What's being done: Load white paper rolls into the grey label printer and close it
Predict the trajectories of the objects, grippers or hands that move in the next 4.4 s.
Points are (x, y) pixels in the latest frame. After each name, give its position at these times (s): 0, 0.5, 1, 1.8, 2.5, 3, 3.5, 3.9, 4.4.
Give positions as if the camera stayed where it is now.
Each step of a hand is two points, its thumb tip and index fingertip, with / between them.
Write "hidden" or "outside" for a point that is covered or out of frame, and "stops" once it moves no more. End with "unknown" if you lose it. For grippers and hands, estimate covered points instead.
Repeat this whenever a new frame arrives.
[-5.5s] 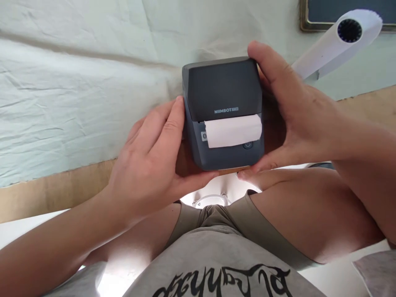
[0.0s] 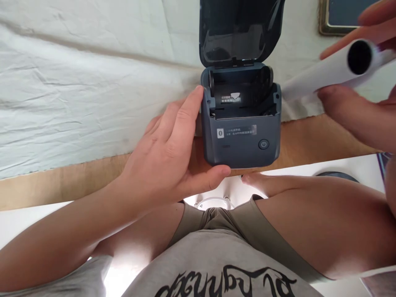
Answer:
white paper roll with wide black ribbed core: hidden hidden (255, 58) (238, 90) (233, 104) (242, 112) (246, 132) stops
left hand: (226, 174)/(201, 90) (225, 185)/(208, 86) (233, 180)/(205, 88) (226, 182)/(206, 88) (223, 171)/(235, 115) (219, 171)/(235, 131) (219, 172)/(236, 137) (222, 173)/(232, 109) (222, 169)/(228, 108)

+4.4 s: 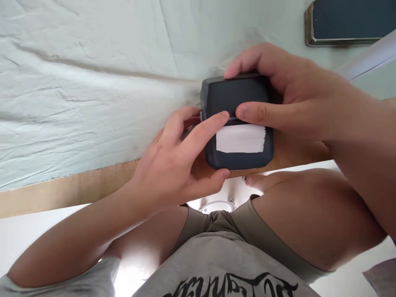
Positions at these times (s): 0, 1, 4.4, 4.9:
left hand: (223, 171)/(226, 116) (232, 169)/(205, 111) (218, 162)/(201, 108) (217, 160)/(203, 109)
right hand: (232, 112)/(219, 86) (252, 136)/(239, 62) unknown

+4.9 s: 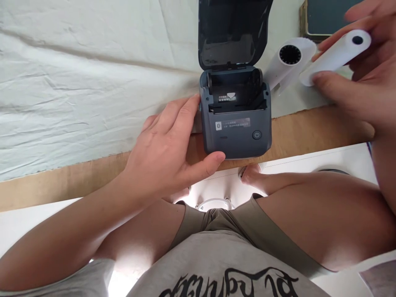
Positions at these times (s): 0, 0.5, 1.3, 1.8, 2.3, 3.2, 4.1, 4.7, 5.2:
white paper roll with narrow core: hidden (331, 53) (329, 59) (327, 61) (333, 59) (316, 55) (315, 56) (229, 90) (244, 80)
left hand: (215, 151)/(201, 101) (215, 152)/(201, 101) (215, 148)/(205, 101) (215, 147)/(207, 102) (216, 148)/(204, 102) (215, 148)/(202, 101) (215, 152)/(208, 100) (219, 153)/(212, 99) (219, 156)/(204, 101)

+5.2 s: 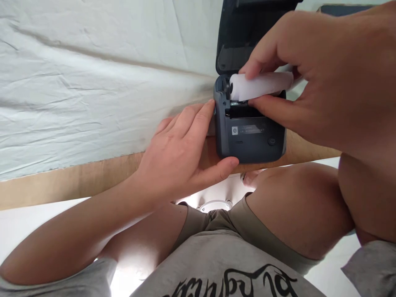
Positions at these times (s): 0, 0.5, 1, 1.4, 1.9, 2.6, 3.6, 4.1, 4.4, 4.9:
white paper roll with narrow core: (260, 85) (247, 102) (247, 110) (253, 116) (253, 129) (250, 109) stops
left hand: (234, 159)/(218, 104) (231, 157)/(227, 101) (230, 154)/(245, 119) (221, 153)/(248, 133) (224, 152)/(246, 135) (229, 159)/(246, 109) (230, 163)/(220, 103) (241, 163)/(222, 103) (231, 160)/(217, 100) (231, 159)/(223, 93)
right hand: (258, 95)/(249, 73) (258, 91)/(258, 92) (260, 125)/(258, 127) (274, 86)/outside unknown

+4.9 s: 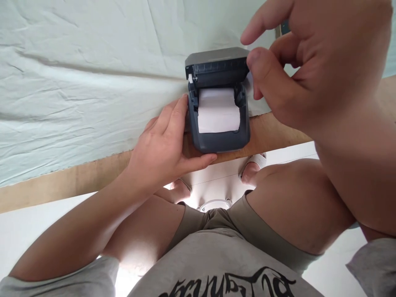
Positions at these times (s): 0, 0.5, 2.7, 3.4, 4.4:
white paper roll with narrow core: (218, 106) (218, 106) hidden (311, 69) (311, 69)
white paper roll with wide black ribbed core: (251, 74) (251, 74) (251, 74) (251, 74) (261, 81)
right hand: (254, 58)/(233, 46) (237, 27)/(220, 31) unknown

